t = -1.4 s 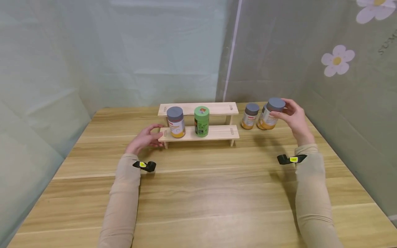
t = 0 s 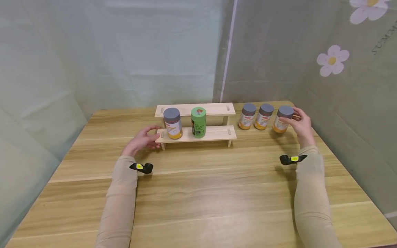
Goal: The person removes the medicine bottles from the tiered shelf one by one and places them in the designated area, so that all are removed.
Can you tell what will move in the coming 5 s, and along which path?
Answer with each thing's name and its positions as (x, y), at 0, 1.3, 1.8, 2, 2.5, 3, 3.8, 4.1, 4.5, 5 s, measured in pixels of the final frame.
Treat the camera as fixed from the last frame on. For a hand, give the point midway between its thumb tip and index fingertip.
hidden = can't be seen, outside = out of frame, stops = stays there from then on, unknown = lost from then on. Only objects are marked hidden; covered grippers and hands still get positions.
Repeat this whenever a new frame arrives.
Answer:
right hand: (280, 111) (283, 113) (281, 112) (281, 112) (282, 110) (287, 103) (276, 96) (270, 96) (255, 100) (235, 108)

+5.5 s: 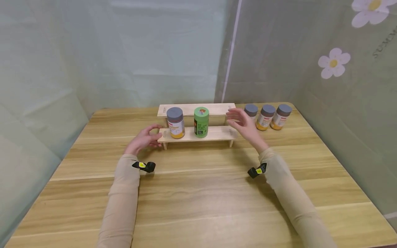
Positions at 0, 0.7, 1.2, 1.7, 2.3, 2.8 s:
green medicine bottle: (201, 122) (201, 122) (201, 122) (201, 122) (203, 121) (210, 118)
right hand: (222, 116) (205, 121) (199, 119) (196, 121) (197, 120) (206, 119)

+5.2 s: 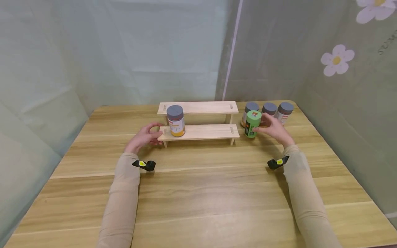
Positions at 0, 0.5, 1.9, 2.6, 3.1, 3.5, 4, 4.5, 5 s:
right hand: (248, 123) (249, 124) (255, 119) (252, 109) (245, 108) (237, 111) (226, 112) (209, 112) (198, 111)

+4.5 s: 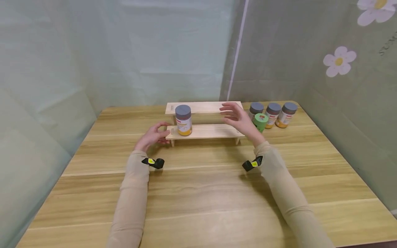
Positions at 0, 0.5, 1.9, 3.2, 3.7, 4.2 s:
right hand: (216, 112) (205, 111) (179, 111) (177, 111) stops

